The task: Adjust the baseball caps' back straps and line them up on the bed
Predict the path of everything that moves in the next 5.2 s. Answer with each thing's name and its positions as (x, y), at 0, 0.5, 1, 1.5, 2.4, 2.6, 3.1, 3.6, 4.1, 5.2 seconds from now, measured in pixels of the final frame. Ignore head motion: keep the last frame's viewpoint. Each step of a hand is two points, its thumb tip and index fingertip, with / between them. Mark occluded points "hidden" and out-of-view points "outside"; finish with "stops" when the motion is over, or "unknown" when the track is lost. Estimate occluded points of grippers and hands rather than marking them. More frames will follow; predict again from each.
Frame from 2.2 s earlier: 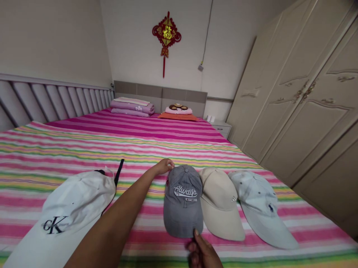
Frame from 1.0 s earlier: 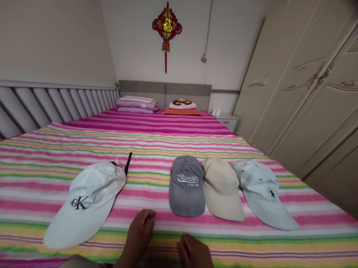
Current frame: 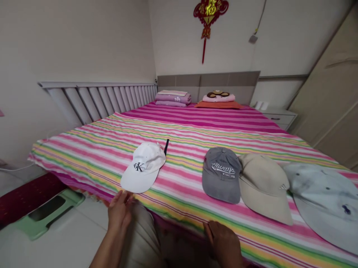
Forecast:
white CK baseball cap: (143, 166) (145, 161) (161, 161) (210, 220) (212, 257) (212, 254) (213, 260) (209, 265) (209, 266) outside
left hand: (128, 192)/(125, 191) (132, 181)/(131, 179) (159, 203)/(157, 193) (187, 232)/(192, 225) (192, 212)/(194, 209) (199, 209)/(195, 207) (205, 207)/(198, 210) (213, 214)/(211, 208) (225, 224)/(214, 215) (211, 214)/(209, 205)
right hand: (205, 223)/(209, 230) (207, 223)/(209, 232) (204, 223)/(206, 231) (242, 229)/(225, 211) (248, 244)/(241, 235) (248, 240)/(241, 233) (262, 223)/(249, 225) (249, 226)/(246, 231) (221, 218)/(229, 228) (228, 215)/(235, 230)

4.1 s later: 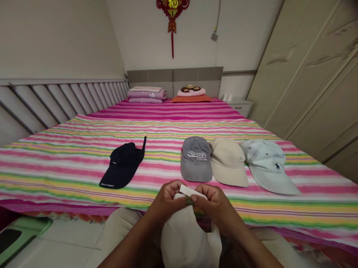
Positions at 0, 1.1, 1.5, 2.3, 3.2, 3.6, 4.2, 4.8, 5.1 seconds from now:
white CK baseball cap: (187, 238) (189, 239) (189, 240) (190, 241) (191, 247) (191, 245) (192, 241) (193, 234) (189, 231)
left hand: (193, 198)/(186, 194) (183, 193)/(182, 187) (185, 197)/(184, 189) (186, 201)/(184, 192) (181, 200)/(191, 194) (184, 201)/(185, 202) (181, 198)/(179, 199) (162, 189)/(173, 190) (165, 191)/(170, 187)
right hand: (190, 194)/(198, 201) (197, 191)/(203, 201) (196, 191)/(203, 203) (197, 197)/(201, 206) (193, 202)/(199, 208) (195, 194)/(202, 212) (199, 190)/(206, 205) (207, 187)/(205, 192) (209, 187)/(201, 189)

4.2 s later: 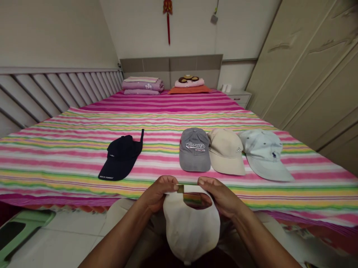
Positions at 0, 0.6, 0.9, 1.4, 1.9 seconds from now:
white CK baseball cap: (191, 226) (192, 219) (188, 217) (188, 207) (181, 190)
left hand: (180, 187)/(178, 189) (161, 179)/(172, 179) (164, 181)/(169, 177) (154, 173)/(168, 169) (158, 171)/(164, 171)
right hand: (198, 179)/(205, 193) (205, 176)/(203, 180) (208, 175)/(199, 178) (212, 175)/(202, 169) (219, 155)/(201, 159)

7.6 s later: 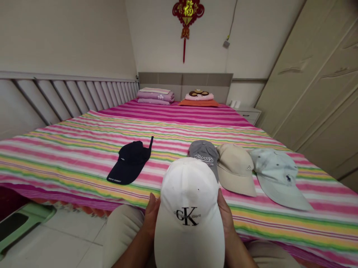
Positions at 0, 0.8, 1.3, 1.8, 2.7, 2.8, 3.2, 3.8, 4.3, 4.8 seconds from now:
white CK baseball cap: (189, 210) (193, 211) (198, 213) (181, 206) (171, 177) (171, 175) (162, 161) (170, 157) stops
left hand: (159, 194)/(178, 195) (168, 196)/(185, 202) (176, 196)/(189, 196) (157, 192)/(178, 194) (152, 202)/(153, 193) (153, 199)/(154, 190) (150, 184)/(148, 179) (160, 175)/(158, 171) stops

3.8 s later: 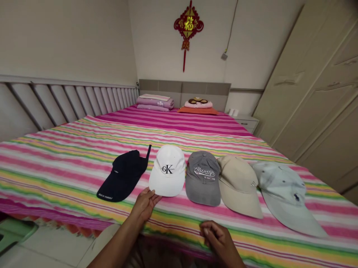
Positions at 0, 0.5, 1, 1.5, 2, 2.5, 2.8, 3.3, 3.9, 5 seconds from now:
left hand: (157, 191)/(155, 186) (157, 191)/(156, 188) (157, 190)/(156, 186) (157, 191)/(156, 188) (159, 192)/(150, 186) (160, 192)/(152, 186) (160, 194)/(152, 187) (159, 195)/(149, 189) (112, 200)/(110, 201) unknown
right hand: (204, 227)/(200, 229) (204, 228)/(200, 230) (204, 228)/(200, 230) (204, 226)/(202, 229) (207, 200)/(204, 206) (206, 200)/(208, 206) (206, 201)/(208, 208) (203, 207)/(204, 213) (200, 210)/(201, 216) unknown

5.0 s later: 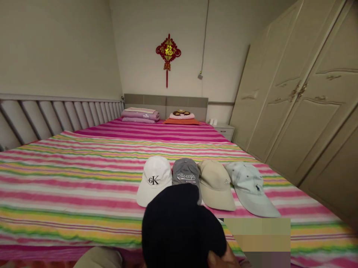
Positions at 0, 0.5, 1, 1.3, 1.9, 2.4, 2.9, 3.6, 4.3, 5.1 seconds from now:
dark navy baseball cap: hidden (204, 245) (204, 260) (205, 267) outside outside outside outside outside outside

